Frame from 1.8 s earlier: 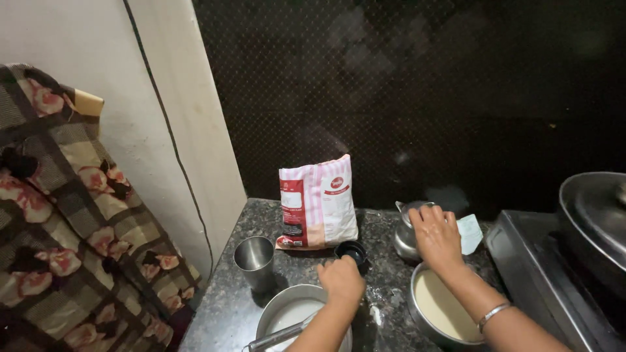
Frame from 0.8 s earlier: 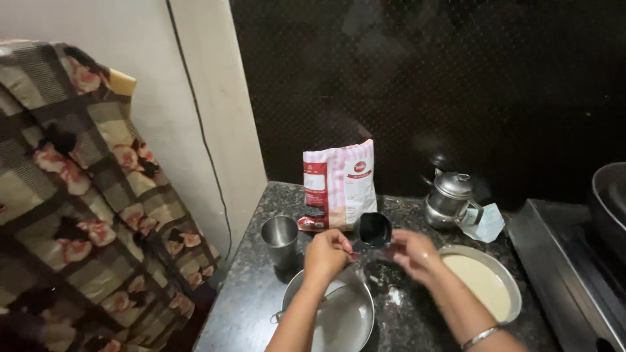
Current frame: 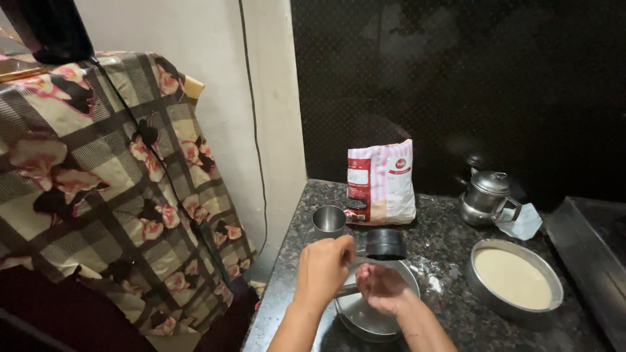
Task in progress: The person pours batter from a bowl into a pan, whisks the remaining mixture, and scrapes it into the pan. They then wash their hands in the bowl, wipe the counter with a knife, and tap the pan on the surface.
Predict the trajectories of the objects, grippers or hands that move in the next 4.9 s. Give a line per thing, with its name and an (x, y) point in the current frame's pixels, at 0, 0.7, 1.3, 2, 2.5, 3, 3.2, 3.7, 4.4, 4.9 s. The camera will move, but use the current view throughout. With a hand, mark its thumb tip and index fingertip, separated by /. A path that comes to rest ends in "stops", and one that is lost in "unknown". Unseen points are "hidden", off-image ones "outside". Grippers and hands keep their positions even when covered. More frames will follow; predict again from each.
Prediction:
black measuring cup: (385, 244) (383, 241) (442, 256) (445, 258) (442, 247) stops
left hand: (345, 255)/(348, 255) (353, 227)/(354, 228) (418, 243)/(426, 243) (426, 240)/(432, 239) (388, 264)/(401, 257) (397, 274)/(404, 267) (400, 276)/(411, 272) (399, 245)/(409, 241) (382, 257)/(397, 253) (380, 266)/(389, 255)
right hand: (368, 267)/(366, 267) (382, 267)/(383, 270) (384, 284)/(391, 290) (399, 290)/(406, 295) (395, 271)/(380, 268) (385, 288)/(379, 264) (382, 283)/(384, 265) (391, 253)/(395, 251) (405, 264)/(402, 257) (407, 282)/(402, 276)

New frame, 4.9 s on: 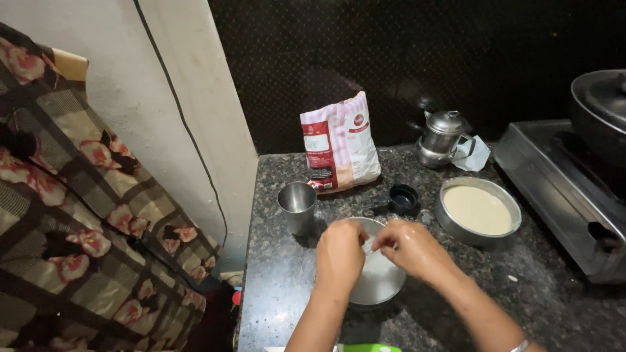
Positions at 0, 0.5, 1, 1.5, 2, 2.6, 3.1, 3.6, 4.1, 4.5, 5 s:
black measuring cup: (403, 198) (403, 198) (403, 198) (403, 198) (403, 198) hidden hidden hidden (443, 130) (438, 134) (434, 116)
steel mixing bowl with whisk: (366, 262) (366, 262) (366, 262) (366, 262) (366, 262) (361, 258) (387, 219) (421, 183) (424, 174) stops
left hand: (356, 241)/(363, 228) (363, 258)/(362, 242) (399, 250)/(393, 229) (407, 242)/(398, 226) (373, 222)/(360, 204) (335, 218)/(334, 221) (347, 189)/(347, 191) (389, 163)/(387, 165) (390, 160)/(389, 162) (404, 125)/(397, 127) (424, 93)/(415, 113)
right hand: (386, 248)/(379, 242) (383, 267)/(374, 248) (414, 232)/(410, 208) (424, 208)/(425, 198) (436, 198)/(441, 189) (396, 200)/(381, 183) (432, 121)/(419, 112) (441, 106)/(429, 103) (446, 113)/(440, 113) (451, 104)/(450, 105) (466, 99)/(462, 100)

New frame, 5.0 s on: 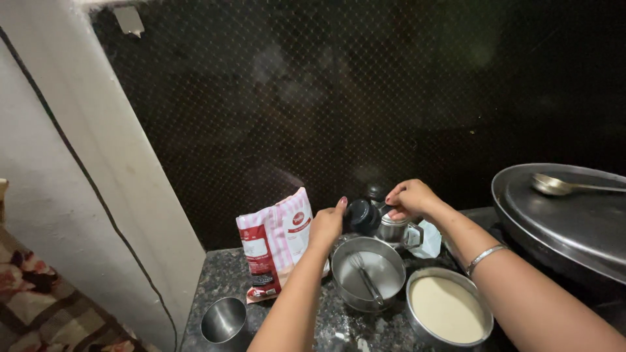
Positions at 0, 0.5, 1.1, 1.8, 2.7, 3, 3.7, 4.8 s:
black measuring cup: (361, 216) (348, 229) (241, 242) (178, 273) (179, 277) (176, 286) stops
steel tumbler: (225, 324) (225, 324) (222, 326) (219, 330) (198, 300) stops
left hand: (342, 199)/(341, 214) (326, 222)/(323, 222) (223, 261)/(222, 232) (186, 289)/(172, 285) (176, 290)/(170, 275) (153, 289)/(150, 288) (188, 327)/(182, 324) outside
right hand: (388, 201)/(386, 201) (362, 207)/(357, 206) (278, 255)/(265, 243) outside/(204, 305) (199, 303)/(199, 286) (288, 323)/(291, 313) (342, 329)/(354, 299) outside

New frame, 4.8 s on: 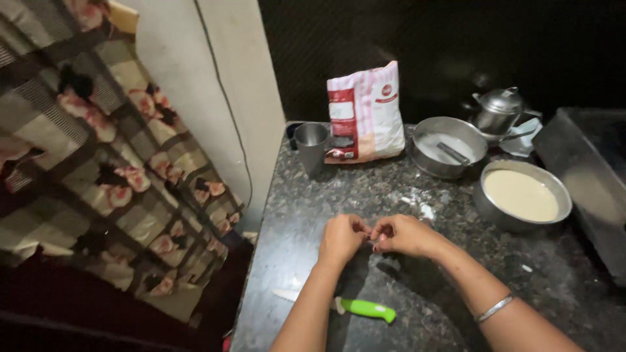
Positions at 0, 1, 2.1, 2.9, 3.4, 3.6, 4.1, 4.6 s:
green-handled knife: (340, 305) (357, 183) (360, 160) stops
left hand: (365, 232)/(367, 229) (304, 178)/(311, 174) (357, 232)/(345, 208) (356, 237)/(349, 214) (358, 233)/(347, 211) (363, 234)/(348, 212) stops
right hand: (378, 250)/(378, 240) (379, 192)/(378, 176) (365, 237)/(372, 219) (366, 243)/(373, 224) (370, 243)/(376, 223) (371, 244)/(377, 222) (389, 228)/(396, 209) (474, 199)/(483, 191)

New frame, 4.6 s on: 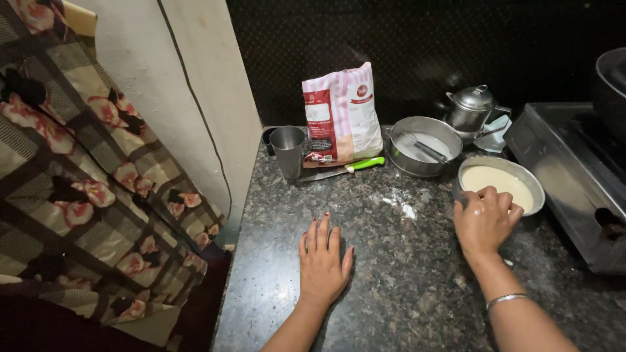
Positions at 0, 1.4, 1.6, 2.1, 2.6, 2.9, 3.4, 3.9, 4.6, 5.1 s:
round cake pan of batter: (500, 189) (465, 207) (453, 211) (422, 224) (409, 230) (408, 235) (410, 237) (415, 243) stops
left hand: (350, 249)/(335, 227) (344, 251)/(329, 231) (343, 250)/(329, 230) (342, 250)/(328, 230) (343, 251)/(328, 230) (341, 255)/(330, 231) (338, 260)/(331, 233) (339, 262)/(333, 237) (367, 217)/(361, 210) (352, 213)/(353, 208)
right hand: (457, 204)/(465, 195) (434, 217)/(443, 218) (422, 222)/(431, 221) (393, 234)/(399, 232) (380, 238)/(385, 237) (375, 239)/(381, 239) (437, 202)/(437, 201) (434, 190)/(434, 198) (472, 199)/(460, 221) (473, 204)/(466, 223)

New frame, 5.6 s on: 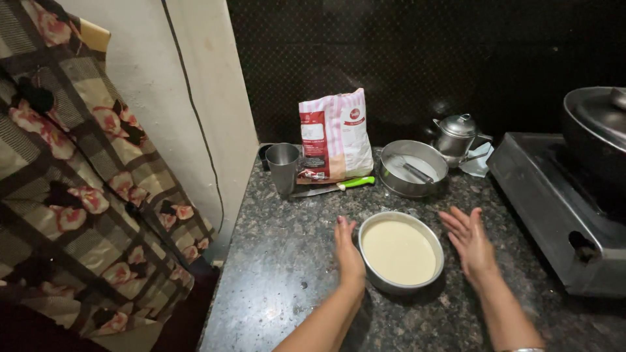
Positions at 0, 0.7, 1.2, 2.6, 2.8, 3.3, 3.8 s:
round cake pan of batter: (400, 252) (391, 245) (347, 258) (348, 263) (347, 263) (347, 259) (350, 258)
left hand: (339, 223)/(345, 220) (335, 217)/(337, 206) (286, 234)/(304, 223) (312, 232)/(318, 225) (312, 232)/(317, 224) (316, 227)/(320, 222) (326, 216)/(318, 219)
right hand: (472, 211)/(449, 213) (459, 216)/(441, 204) (408, 223)/(385, 215) (379, 228)/(367, 225) (379, 227)/(366, 224) (378, 227)/(369, 223) (376, 226)/(371, 222)

